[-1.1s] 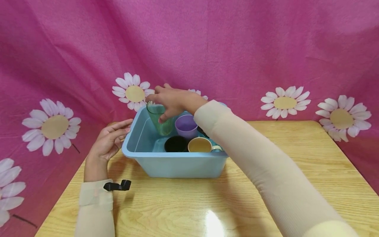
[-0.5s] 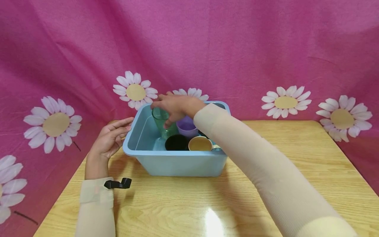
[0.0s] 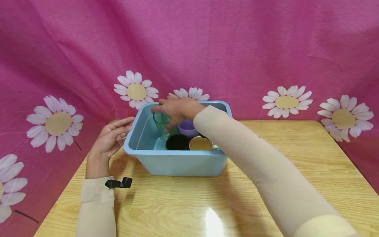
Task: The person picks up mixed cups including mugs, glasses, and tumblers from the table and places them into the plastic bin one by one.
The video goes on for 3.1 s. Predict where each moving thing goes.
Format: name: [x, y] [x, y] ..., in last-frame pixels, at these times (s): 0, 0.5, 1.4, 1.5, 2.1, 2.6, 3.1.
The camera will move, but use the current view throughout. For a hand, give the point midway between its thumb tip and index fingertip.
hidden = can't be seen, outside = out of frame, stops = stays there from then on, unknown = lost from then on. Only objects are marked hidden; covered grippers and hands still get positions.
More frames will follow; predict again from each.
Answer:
right hand: [162, 123] [163, 128] [163, 124] [163, 123] [170, 115] [185, 109] [211, 109]

